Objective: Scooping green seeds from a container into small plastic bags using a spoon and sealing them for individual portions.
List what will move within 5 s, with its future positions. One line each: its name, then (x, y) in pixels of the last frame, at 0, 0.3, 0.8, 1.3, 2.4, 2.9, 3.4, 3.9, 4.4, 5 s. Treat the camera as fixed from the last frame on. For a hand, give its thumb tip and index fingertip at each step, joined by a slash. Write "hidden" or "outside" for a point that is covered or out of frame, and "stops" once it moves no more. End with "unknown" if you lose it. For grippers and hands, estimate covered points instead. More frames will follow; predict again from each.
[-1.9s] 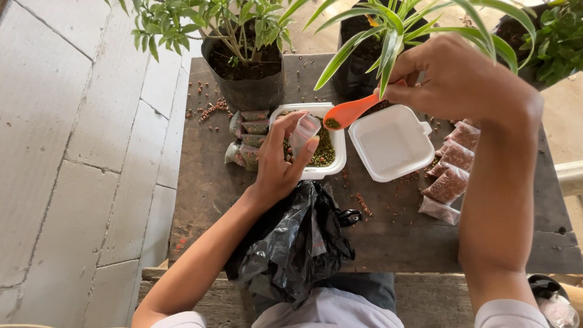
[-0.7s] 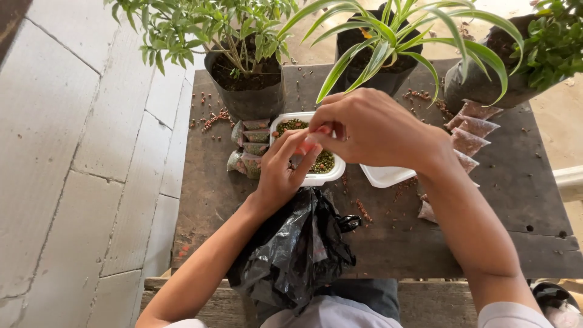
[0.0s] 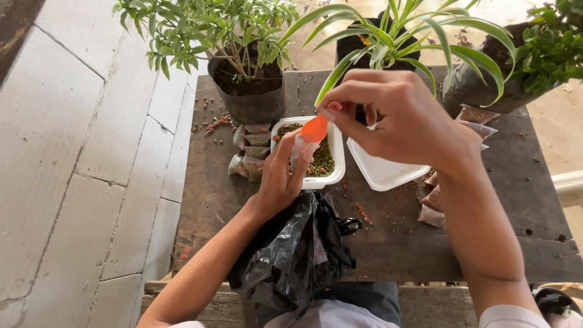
orange plastic spoon: (320, 122) (346, 104) (336, 112) (328, 129) (330, 127) (346, 107) (334, 114) (299, 145) (337, 167) (355, 149)
small clear zip bag: (303, 150) (304, 148) (301, 147) (301, 148) (301, 148) (302, 149) (303, 153) (293, 158) (316, 167) (314, 161)
left hand: (308, 151)/(310, 131) (308, 152)/(312, 130) (304, 150)/(307, 130) (305, 150)/(305, 127) (303, 150)/(304, 129) (315, 154)/(306, 130) (318, 157)/(308, 133) (309, 152)/(310, 139) (335, 169)/(335, 142) (330, 162)/(330, 138)
right hand: (323, 113)/(321, 115) (355, 83)/(354, 82) (342, 98)/(341, 106) (334, 114)/(343, 122) (331, 102)/(341, 118) (356, 74)/(366, 87) (341, 85)/(347, 94) (300, 142)/(297, 145) (341, 169)/(338, 167) (379, 156)/(370, 151)

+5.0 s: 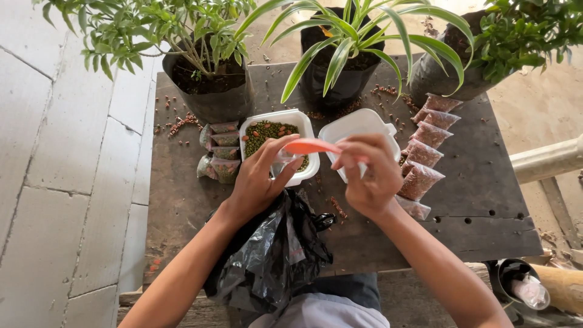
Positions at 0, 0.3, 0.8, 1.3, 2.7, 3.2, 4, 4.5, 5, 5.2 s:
orange plastic spoon: (322, 148) (332, 132) (299, 151) (307, 147) (304, 158) (301, 163) (341, 122) (323, 141) (310, 147) (317, 142)
small clear zip bag: (283, 161) (270, 151) (261, 148) (262, 148) (289, 160) (283, 168) (277, 162) stops
left hand: (300, 161)/(298, 136) (273, 150)/(280, 129) (267, 148)/(271, 123) (268, 148)/(272, 125) (307, 157)/(303, 135) (302, 166)/(296, 139) (295, 172)/(287, 144) (282, 161)/(286, 142) (288, 164)/(286, 143) (292, 166)/(287, 144)
right hand: (347, 153)/(338, 149) (353, 129)/(351, 124) (307, 156)/(302, 151) (318, 141)/(320, 138) (310, 156)/(307, 155) (304, 165)/(305, 165) (371, 112)/(360, 116) (340, 126)/(337, 133) (324, 133)/(320, 139) (333, 125)/(329, 135)

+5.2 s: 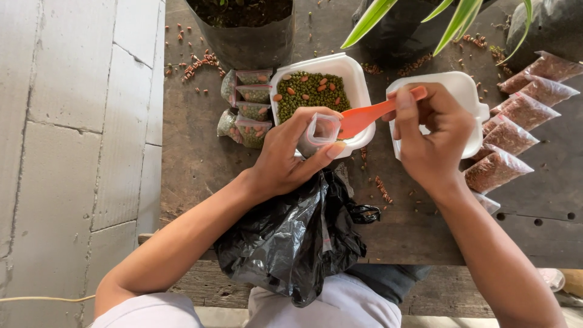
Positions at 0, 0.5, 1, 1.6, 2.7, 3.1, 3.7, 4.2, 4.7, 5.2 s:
orange plastic spoon: (373, 112) (417, 101) (403, 111) (379, 132) (367, 119) (364, 118) (413, 107) (394, 123) (357, 146) (377, 138)
small clear zip bag: (318, 135) (329, 143) (329, 144) (319, 145) (294, 126) (305, 124) (324, 136) (320, 140) stops
left hand: (339, 144)/(335, 112) (351, 157)/(341, 130) (352, 155)/(344, 129) (350, 151)/(340, 128) (297, 123)/(321, 118) (317, 129)/(318, 116) (345, 146)/(336, 124) (344, 148)/(335, 126) (346, 141)/(345, 124) (337, 143)/(336, 123)
right hand: (404, 91)/(392, 103) (463, 76)/(441, 90) (449, 86)/(426, 96) (417, 132)/(412, 126) (385, 123)/(378, 114) (382, 109)/(383, 110) (468, 92)/(446, 95) (439, 114)/(426, 116) (373, 162)/(374, 154) (415, 171)/(410, 159)

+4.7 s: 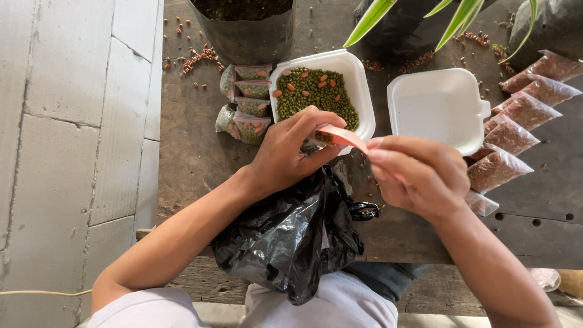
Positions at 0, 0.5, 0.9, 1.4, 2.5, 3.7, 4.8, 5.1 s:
orange plastic spoon: (358, 143) (378, 136) (391, 109) (350, 118) (371, 113) (357, 133) (356, 134) (359, 127)
small clear zip bag: (317, 141) (320, 138) (308, 131) (303, 130) (315, 135) (327, 147) (326, 147) (319, 140)
left hand: (347, 138)/(345, 121) (337, 140)/(337, 120) (322, 127)/(328, 118) (317, 125)/(318, 124) (335, 134)/(336, 124) (348, 145)/(346, 135) (347, 146)/(346, 134) (338, 138)/(342, 118)
right hand: (374, 160)/(375, 152) (416, 170)/(411, 157) (419, 118)/(417, 112) (357, 125)/(363, 120) (395, 111)/(398, 103) (376, 129)/(373, 126) (374, 124)/(370, 124) (378, 115)/(373, 116)

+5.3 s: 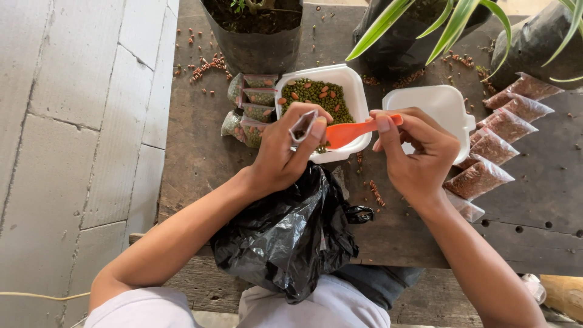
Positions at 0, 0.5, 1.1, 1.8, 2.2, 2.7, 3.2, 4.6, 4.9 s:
orange plastic spoon: (358, 129) (349, 126) (401, 111) (369, 142) (353, 167) (389, 114) (369, 103) (389, 120) (356, 148)
small clear zip bag: (303, 129) (305, 127) (320, 148) (322, 155) (318, 160) (313, 139) (287, 116) (313, 149) (319, 159)
left hand: (324, 124)/(332, 118) (323, 122)/(327, 117) (344, 147)/(329, 137) (343, 158)/(336, 136) (344, 155)/(342, 138) (332, 141)/(344, 117) (293, 87)/(311, 112) (337, 164)/(322, 165) (342, 173)/(323, 159)
right hand: (381, 114)/(374, 119) (363, 119)/(365, 117) (451, 100)/(428, 98) (402, 120)/(392, 128) (365, 172)/(369, 169) (440, 119)/(419, 112) (384, 103)/(387, 97) (426, 101)/(413, 106) (377, 139)/(378, 134)

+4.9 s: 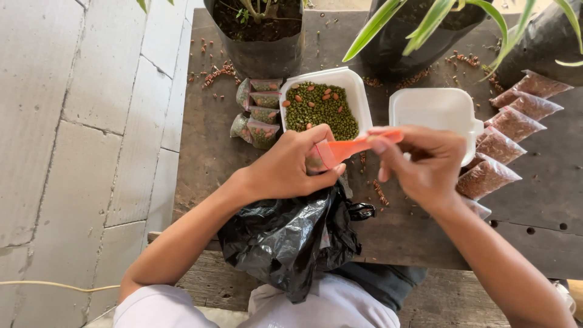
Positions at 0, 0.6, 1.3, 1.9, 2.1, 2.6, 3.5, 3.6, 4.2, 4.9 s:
orange plastic spoon: (353, 147) (365, 144) (361, 150) (352, 139) (357, 140) (362, 123) (400, 105) (409, 104) (373, 138) (368, 145)
small clear zip bag: (319, 158) (331, 142) (284, 108) (293, 115) (295, 117) (300, 117) (319, 133) (323, 135) (329, 147) (329, 144)
left hand: (341, 171)/(323, 158) (345, 148)/(349, 123) (284, 111)/(306, 84) (295, 121)/(312, 92) (298, 125)/(313, 94) (304, 125)/(313, 92) (338, 141)/(328, 111) (341, 144)/(331, 114) (348, 155)/(342, 125) (345, 151)/(347, 125)
right hand: (374, 138)/(375, 132) (375, 151)/(382, 147) (376, 147)/(382, 149) (368, 139)/(370, 141) (374, 138)/(376, 138) (377, 125)/(378, 125) (435, 94)/(424, 109) (447, 87)/(437, 103) (394, 130)/(394, 131) (376, 148)/(381, 146)

